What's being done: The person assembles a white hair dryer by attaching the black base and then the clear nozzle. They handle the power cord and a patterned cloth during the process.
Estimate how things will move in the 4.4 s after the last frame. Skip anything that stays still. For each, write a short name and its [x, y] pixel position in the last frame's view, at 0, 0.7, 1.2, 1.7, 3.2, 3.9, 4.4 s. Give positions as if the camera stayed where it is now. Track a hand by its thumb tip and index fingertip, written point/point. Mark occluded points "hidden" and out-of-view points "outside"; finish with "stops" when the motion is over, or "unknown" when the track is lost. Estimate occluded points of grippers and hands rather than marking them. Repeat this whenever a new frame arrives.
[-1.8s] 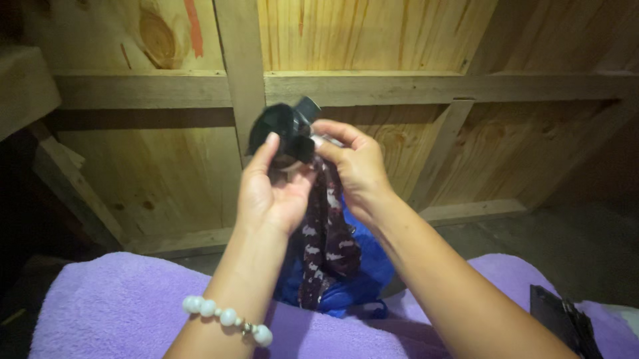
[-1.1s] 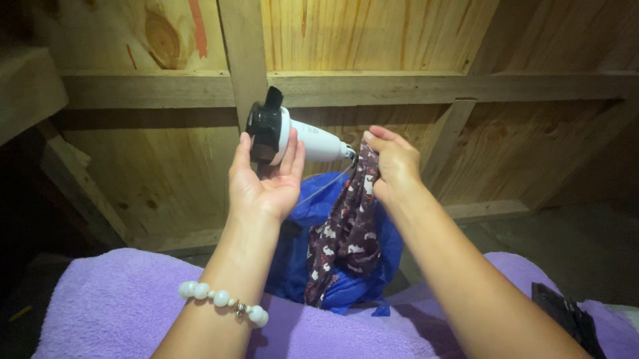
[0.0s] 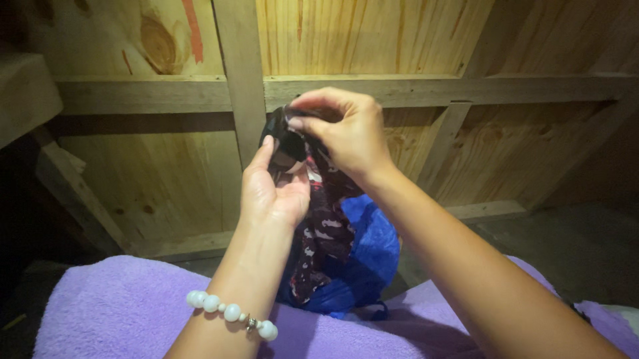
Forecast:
white appliance with black base, hook and cord: [288, 143] [291, 141] [284, 136] [294, 144] [301, 105] [311, 90] [312, 78]
maroon patterned cloth: [323, 227] [322, 230] [319, 242] [318, 240] [330, 219] [332, 207] [327, 201]
left hand: [265, 135]/[276, 132] [272, 139]/[285, 135] [262, 133]/[276, 124] [253, 146]/[279, 143] [261, 106]/[296, 113] [278, 83]/[292, 89] [282, 76]/[299, 82]
right hand: [298, 122]/[296, 108] [311, 115]/[301, 104] [307, 149]/[290, 120] [323, 176]/[307, 155] [331, 133]/[318, 126] [328, 112]/[319, 102] [333, 99]/[334, 89]

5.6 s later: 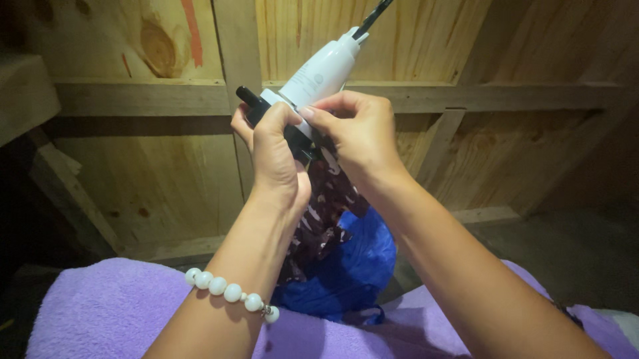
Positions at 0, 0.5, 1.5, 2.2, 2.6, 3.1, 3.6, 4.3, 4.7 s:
white appliance with black base, hook and cord: [305, 92] [304, 94] [309, 111] [314, 126] [312, 129] [313, 132] [317, 124] [322, 106] [323, 93]
maroon patterned cloth: [321, 214] [324, 214] [323, 226] [334, 224] [335, 221] [335, 223] [340, 212] [341, 200] [344, 205]
left hand: [291, 116]/[255, 98] [275, 109]/[296, 100] [293, 109]/[298, 117] [276, 119]/[303, 134] [268, 121]/[303, 137] [265, 123]/[305, 138] [280, 108]/[311, 125] [326, 104]/[262, 108] [328, 99]/[271, 99]
right hand: [306, 112]/[310, 113] [315, 118]/[324, 118] [320, 133]/[326, 126] [324, 116]/[319, 118] [333, 116]/[326, 119] [323, 120]/[315, 124] [332, 85]/[321, 102] [333, 71]/[329, 86] [359, 61]/[339, 96]

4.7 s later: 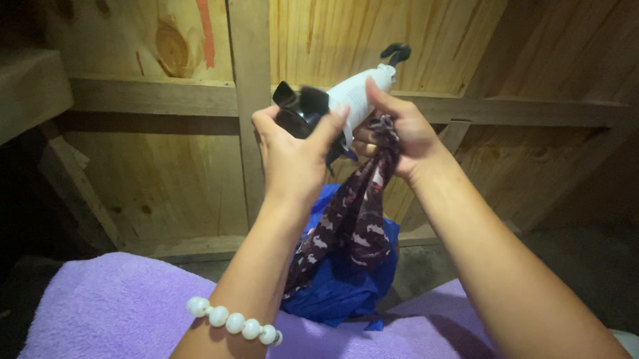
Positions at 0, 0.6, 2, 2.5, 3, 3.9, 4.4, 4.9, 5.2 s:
white appliance with black base, hook and cord: [337, 105] [339, 106] [321, 138] [301, 110] [316, 103] [282, 106] [290, 149] [276, 149] [313, 155]
maroon patterned cloth: [351, 214] [354, 210] [347, 220] [322, 230] [341, 240] [358, 251] [367, 244] [366, 251] [362, 244]
left hand: [343, 111]/[287, 108] [350, 139]/[289, 99] [281, 141]/[305, 147] [259, 109]/[288, 117] [306, 111]/[268, 90] [255, 112]/[233, 100] [270, 159]/[261, 113] [270, 167]/[246, 113] [303, 183]/[293, 126]
right hand: [374, 77]/[353, 108] [378, 92]/[351, 88] [351, 77]/[375, 95] [318, 139]/[314, 130] [340, 135]/[331, 131] [368, 176]/[361, 172] [402, 139]/[403, 143] [394, 155]/[384, 164] [366, 145]/[352, 151]

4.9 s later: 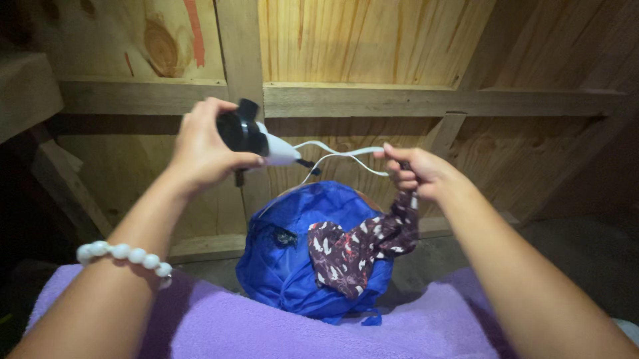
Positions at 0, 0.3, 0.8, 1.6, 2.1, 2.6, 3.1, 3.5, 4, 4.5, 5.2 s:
white appliance with black base, hook and cord: [265, 145] [301, 150] [279, 157] [263, 126] [297, 114] [291, 120] [291, 112] [300, 103] [296, 100] [320, 107] [322, 111]
maroon patterned cloth: [361, 244] [357, 238] [364, 233] [360, 236] [331, 237] [331, 233] [333, 228] [334, 225] [327, 225] [331, 229] [332, 224]
left hand: [259, 163]/[231, 110] [292, 178]/[279, 121] [261, 174]/[255, 119] [225, 127]/[252, 126] [253, 128]/[287, 124] [246, 130]/[278, 131] [248, 117]/[275, 120] [262, 115]/[280, 121] [259, 114]/[278, 116] [265, 117]/[311, 127] [269, 108]/[310, 126]
right hand: [388, 147]/[378, 156] [358, 137]/[345, 144] [404, 102]/[399, 116] [365, 129]/[362, 129] [312, 125]/[313, 116] [323, 148]/[302, 134] [311, 134]/[305, 126] [315, 126]/[302, 113] [296, 114]/[304, 110] [309, 120]/[309, 114] [302, 124]/[307, 112]

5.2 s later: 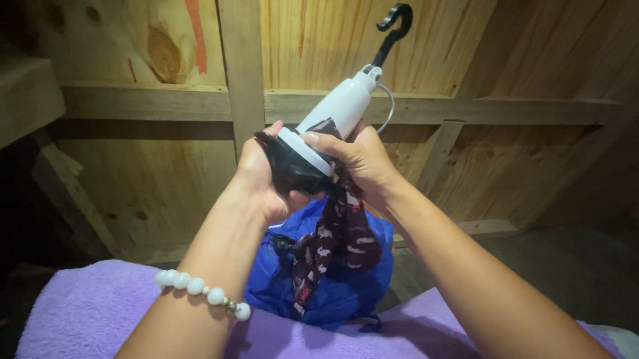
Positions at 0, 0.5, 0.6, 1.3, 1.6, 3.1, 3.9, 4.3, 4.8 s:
white appliance with black base, hook and cord: [327, 125] [313, 129] [315, 129] [321, 152] [318, 153] [311, 147] [278, 144] [297, 144] [262, 175]
maroon patterned cloth: [336, 234] [331, 243] [331, 244] [329, 258] [331, 263] [332, 256] [329, 238] [337, 247] [369, 240]
left hand: [275, 120]/[315, 138] [264, 133]/[301, 139] [258, 134]/[302, 142] [293, 142]/[308, 159] [294, 158]/[312, 169] [270, 144]/[298, 159] [242, 148]/[287, 151] [256, 143]/[290, 157] [249, 164]/[228, 156]
right hand: [309, 136]/[313, 125] [297, 141]/[296, 140] [298, 136]/[297, 136] [306, 158]/[307, 159] [301, 168]/[311, 161] [303, 154]/[304, 156] [320, 146]/[314, 143] [321, 139]/[316, 135] [380, 122]/[380, 116]

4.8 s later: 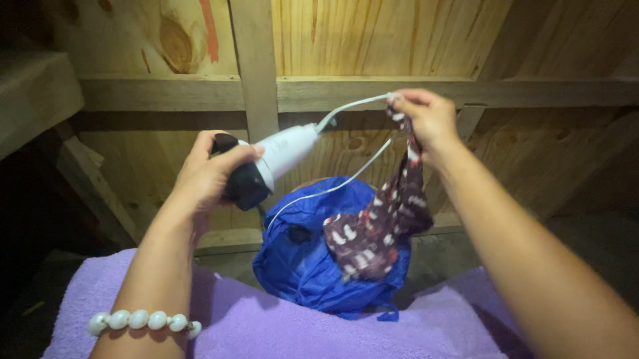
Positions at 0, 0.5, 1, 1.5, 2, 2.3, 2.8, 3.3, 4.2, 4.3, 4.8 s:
white appliance with black base, hook and cord: [272, 160] [249, 93] [265, 148] [323, 203] [324, 205] [330, 194] [324, 198] [286, 160] [280, 155] [280, 156] [272, 158]
maroon patterned cloth: [382, 224] [374, 227] [376, 217] [380, 218] [377, 220] [377, 217] [379, 221] [372, 230] [388, 186] [384, 182] [371, 212]
blue fabric bag: [324, 251] [324, 251] [324, 251] [324, 251] [324, 251] [324, 251] [324, 251] [324, 251] [338, 229] [336, 225] [311, 235]
left hand: [257, 149]/[237, 142] [204, 87]/[225, 101] [247, 138]/[243, 148] [319, 220]/[296, 193] [319, 205]/[291, 196] [333, 211]/[303, 193] [331, 235]/[304, 208] [300, 190]/[271, 177] [294, 184]/[265, 172] [295, 184]/[265, 173] [286, 187]/[257, 175]
right hand: [393, 101]/[393, 96] [362, 152]/[363, 152] [378, 126]/[371, 137] [395, 139]/[391, 145] [379, 161]/[376, 159] [376, 169]/[371, 167] [374, 165]/[370, 163] [361, 206]/[366, 176] [385, 159]/[379, 147] [386, 148]/[380, 137] [367, 180]/[361, 186]

